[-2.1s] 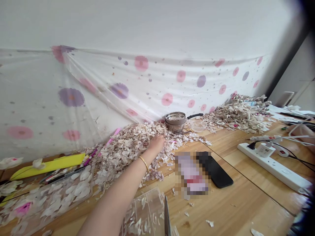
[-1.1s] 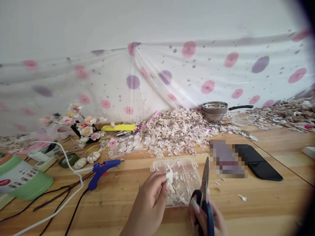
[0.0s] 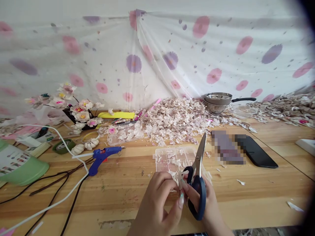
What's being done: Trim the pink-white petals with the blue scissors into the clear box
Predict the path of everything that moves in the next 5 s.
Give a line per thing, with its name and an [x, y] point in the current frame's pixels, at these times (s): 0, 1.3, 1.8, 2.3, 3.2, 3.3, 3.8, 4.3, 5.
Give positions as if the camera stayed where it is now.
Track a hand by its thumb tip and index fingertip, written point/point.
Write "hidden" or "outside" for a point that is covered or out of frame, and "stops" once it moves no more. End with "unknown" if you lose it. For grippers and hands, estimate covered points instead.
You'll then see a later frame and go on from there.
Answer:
blue-handled scissors: [196, 177] hidden [180, 199] [180, 199] [179, 197] [179, 197] [190, 195] [202, 193] [217, 191]
pink-white petal: [179, 184] [168, 166] [172, 166] [171, 166] [168, 164] [168, 165] [171, 180] [175, 176] hidden
left hand: [177, 196]/[180, 192] [165, 177]/[171, 183] [169, 177]/[174, 182] [169, 176]/[174, 179] [167, 175]/[172, 183] [168, 174]/[171, 187] [161, 165]/[164, 176] [174, 176]/[176, 170] [173, 171]/[177, 174]

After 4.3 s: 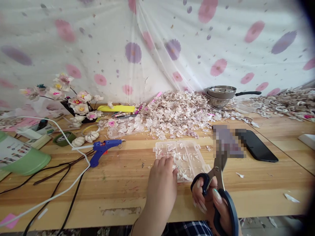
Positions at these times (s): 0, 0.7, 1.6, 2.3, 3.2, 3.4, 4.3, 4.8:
blue-handled scissors: [202, 185] [218, 183] [211, 168] [186, 187] [192, 185] stops
pink-white petal: [175, 168] hidden [182, 169] [171, 161] [181, 161] [181, 161] [179, 164] [177, 165]
left hand: [174, 168]/[177, 163] [173, 164]/[177, 166] [182, 174]/[180, 163] [166, 166]/[158, 149] [177, 166]/[173, 151] [178, 166]/[174, 151] [176, 167]/[174, 152] [174, 168]/[174, 152]

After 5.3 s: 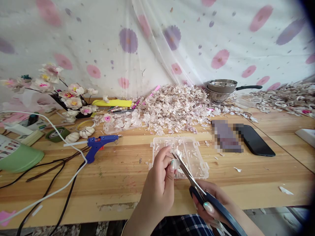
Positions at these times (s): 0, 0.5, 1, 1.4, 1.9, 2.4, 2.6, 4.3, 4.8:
blue-handled scissors: [194, 184] [196, 184] [196, 185] [202, 189] [199, 167] [192, 165] [193, 166] hidden hidden
pink-white petal: [175, 161] [176, 161] [176, 162] [173, 164] [185, 172] hidden hidden [166, 161] [163, 159]
left hand: [171, 164]/[170, 148] [171, 165]/[170, 148] [172, 165]/[172, 148] [170, 165]/[168, 148] [180, 176]/[174, 154] [189, 194]/[177, 158] [189, 193]/[176, 157] [165, 167]/[170, 172] [162, 163]/[167, 168]
right hand: [200, 205]/[196, 206] [206, 208]/[200, 205] [206, 206]/[208, 206] [205, 206]/[210, 206] [185, 178]/[192, 173] [178, 172]/[185, 171] [178, 172]/[184, 170] unknown

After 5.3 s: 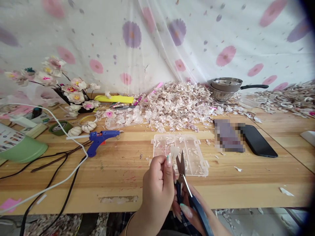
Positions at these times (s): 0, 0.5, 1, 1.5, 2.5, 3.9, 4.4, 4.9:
left hand: [169, 161]/[170, 166] [172, 164]/[175, 167] [173, 163]/[175, 167] [173, 162]/[176, 169] [175, 163]/[175, 176] [171, 157]/[170, 172] stops
right hand: [181, 205]/[169, 190] [176, 203]/[167, 182] [174, 201]/[165, 181] [175, 200]/[165, 185] [176, 198]/[167, 195] [177, 200]/[173, 202] [174, 197]/[174, 202] [174, 197]/[175, 203]

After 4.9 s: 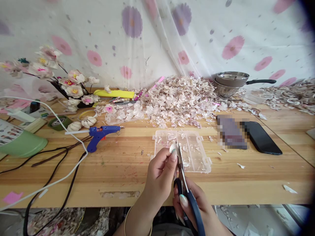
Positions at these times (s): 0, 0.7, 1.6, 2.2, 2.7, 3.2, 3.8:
blue-handled scissors: [182, 178] [183, 177] [184, 177] [185, 180] [187, 181] [190, 183] [193, 183]
left hand: [177, 153]/[174, 169] [175, 153]/[173, 168] [171, 155]/[174, 160] [171, 156]/[174, 162] [170, 155]/[172, 166] stops
right hand: [178, 194]/[177, 199] [179, 195]/[180, 199] [180, 195]/[181, 200] [182, 196]/[183, 201] [184, 198]/[187, 203] [187, 199]/[191, 204] [192, 198]/[196, 203]

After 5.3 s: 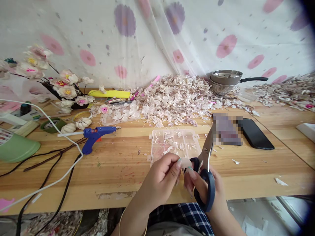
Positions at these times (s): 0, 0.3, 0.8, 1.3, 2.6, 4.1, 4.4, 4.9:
blue-handled scissors: [204, 164] [197, 175] [187, 175] [187, 174] [186, 174] [186, 179] [187, 181] [199, 169]
pink-white petal: [186, 163] [173, 152] [175, 154] [176, 155] [173, 154] [167, 153] [166, 153] [180, 165]
left hand: [181, 162]/[182, 171] [168, 155]/[171, 162] [170, 158]/[172, 163] [171, 159]/[173, 165] [168, 158]/[170, 164] [165, 153]/[167, 162] [164, 153]/[166, 161] [177, 163]/[175, 173]
right hand: [187, 168]/[189, 175] [197, 195]/[182, 189] [190, 198]/[181, 194] [190, 197]/[180, 191] [189, 196]/[182, 194] [187, 199]/[186, 199] [185, 200]/[189, 201] [194, 177]/[188, 182]

